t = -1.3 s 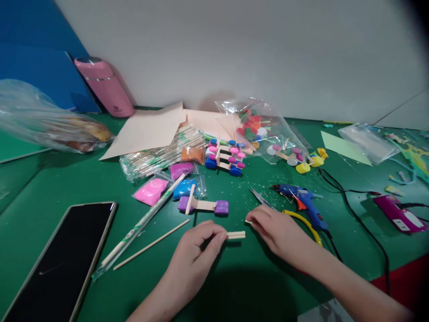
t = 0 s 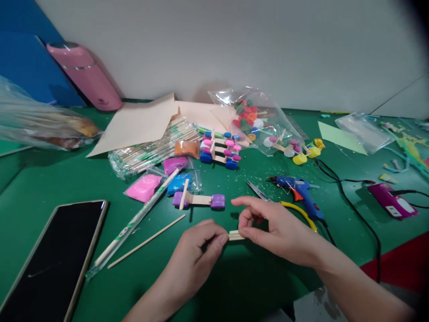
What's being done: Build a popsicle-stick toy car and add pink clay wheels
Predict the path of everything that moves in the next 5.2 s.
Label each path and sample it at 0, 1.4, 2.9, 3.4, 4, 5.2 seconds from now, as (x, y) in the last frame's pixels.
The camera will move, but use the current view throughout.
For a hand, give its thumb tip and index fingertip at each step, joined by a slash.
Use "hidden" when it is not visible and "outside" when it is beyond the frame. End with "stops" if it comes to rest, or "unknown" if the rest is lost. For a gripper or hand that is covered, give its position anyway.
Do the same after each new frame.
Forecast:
left hand: (227, 235)/(228, 250) (226, 232)/(223, 248) (226, 232)/(225, 248) (226, 232)/(219, 253) (227, 232)/(221, 252) (228, 235)/(223, 253)
right hand: (244, 231)/(228, 204) (238, 253)/(231, 228) (237, 248)/(228, 229) (248, 226)/(232, 227) (244, 231)/(230, 230) (244, 230)/(230, 230)

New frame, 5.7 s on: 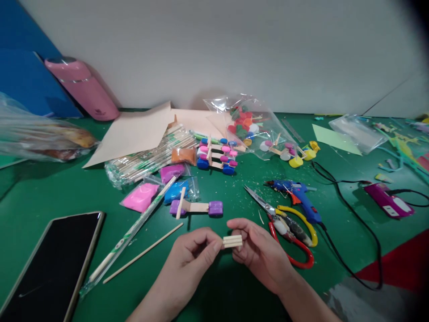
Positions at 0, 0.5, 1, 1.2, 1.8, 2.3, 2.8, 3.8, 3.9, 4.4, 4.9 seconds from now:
bundle of short wooden sticks: (233, 241) (228, 240) (228, 239) (227, 240) (228, 240) (229, 245) (231, 246) (232, 246) (232, 245) (218, 228) (289, 258)
left hand: (223, 239)/(218, 260) (220, 239)/(218, 259) (222, 240)/(220, 259) (222, 239)/(219, 258) (222, 240)/(217, 257) (220, 241)/(215, 259) (223, 243)/(216, 262) (223, 244)/(216, 260) (222, 243)/(216, 260) (206, 232)/(208, 248) (273, 255)/(279, 274)
right hand: (246, 227)/(230, 225) (231, 234)/(223, 234) (228, 237)/(224, 242) (228, 236)/(224, 242) (231, 232)/(222, 233) (231, 263)/(228, 234) (229, 255)/(223, 244) (230, 257)/(224, 245) (231, 258)/(228, 230) (252, 219)/(241, 207) (220, 298)/(204, 290)

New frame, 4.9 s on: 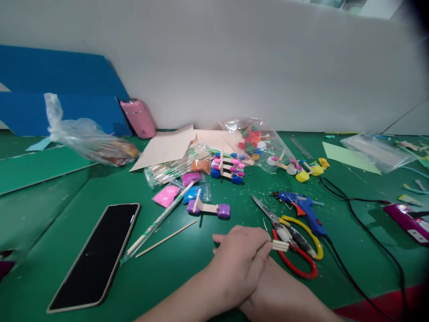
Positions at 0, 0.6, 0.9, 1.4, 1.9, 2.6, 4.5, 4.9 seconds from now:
bundle of short wooden sticks: (280, 246) (236, 233) (234, 231) (235, 236) (234, 236) (236, 235) (235, 237) (233, 245)
left hand: (266, 242)/(271, 259) (228, 229)/(229, 247) (227, 225)/(227, 242) (228, 231)/(227, 247) (228, 230)/(227, 247) (225, 228)/(227, 245) (227, 232)/(224, 246) (228, 235)/(226, 248)
right hand: (223, 274)/(211, 265) (247, 241)/(241, 218) (234, 238)/(229, 227) (232, 240)/(229, 234) (232, 240)/(229, 233) (234, 240)/(230, 234) (291, 218)/(291, 212) (236, 245)/(241, 258)

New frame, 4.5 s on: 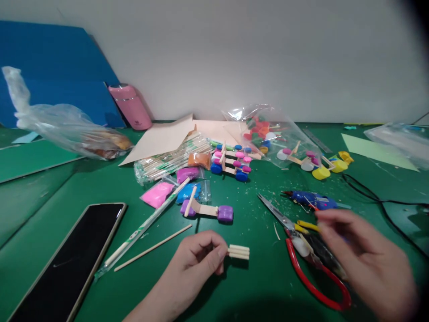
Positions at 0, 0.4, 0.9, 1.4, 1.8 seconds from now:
bundle of short wooden sticks: (239, 252) (236, 265) (226, 246) stops
left hand: (228, 246)/(223, 265) (229, 251)/(226, 269) (234, 253)/(236, 257) (228, 244)/(226, 264) (231, 246)/(231, 259)
right hand: (314, 228)/(313, 219) (239, 264)/(246, 282) (223, 257)/(221, 267) (310, 224)/(309, 219) (327, 215)/(334, 207)

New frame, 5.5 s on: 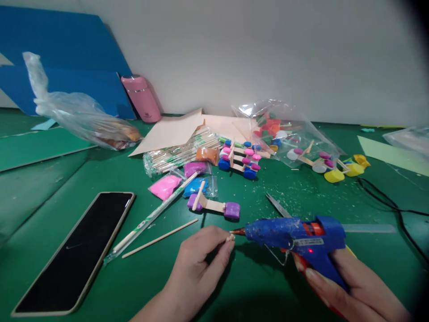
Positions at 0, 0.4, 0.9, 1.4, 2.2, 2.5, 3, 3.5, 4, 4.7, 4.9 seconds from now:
bundle of short wooden sticks: (231, 238) (230, 237) (224, 230) (224, 228) (224, 229) (223, 229) (224, 229) (224, 229) (223, 228) (239, 236) (249, 233)
blue hot glue gun: (310, 240) (299, 215) (291, 217) (288, 214) (288, 213) (293, 215) (288, 216) (294, 219) (296, 215) (325, 194) (326, 194)
left hand: (232, 243)/(237, 250) (231, 242)/(238, 246) (223, 236)/(230, 234) (224, 232)/(230, 236) (224, 232)/(230, 234) (224, 233)/(230, 234) (224, 232)/(230, 234) (223, 232)/(230, 232) (224, 232)/(229, 233) (243, 233)/(247, 247) (253, 229)/(255, 247)
right hand: (303, 270)/(293, 257) (298, 245)/(291, 232) (291, 242)/(284, 233) (292, 243)/(283, 223) (290, 238)/(283, 229) (295, 241)/(287, 227) (289, 241)/(284, 231) (297, 247)/(287, 228) (298, 243)/(289, 226) (330, 205)/(334, 201) (312, 220)/(312, 206)

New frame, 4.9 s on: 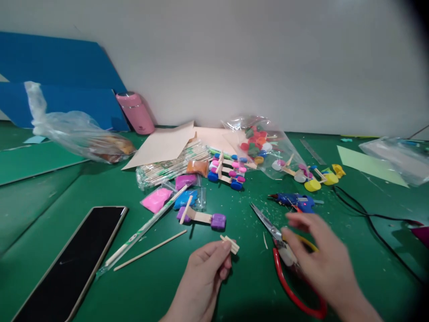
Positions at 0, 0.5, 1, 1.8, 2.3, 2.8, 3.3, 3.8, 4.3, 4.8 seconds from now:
bundle of short wooden sticks: (230, 244) (228, 239) (226, 217) (222, 219) stops
left hand: (233, 241)/(234, 257) (232, 239)/(233, 253) (206, 245)/(207, 228) (209, 237)/(212, 216) stops
right hand: (285, 231)/(287, 218) (235, 245)/(232, 238) (229, 222)/(226, 217) (225, 223)/(223, 217) (224, 224)/(221, 217) (224, 223)/(221, 216) (225, 222)/(221, 216) (227, 226)/(224, 213) (228, 223)/(222, 216) (227, 224)/(222, 216)

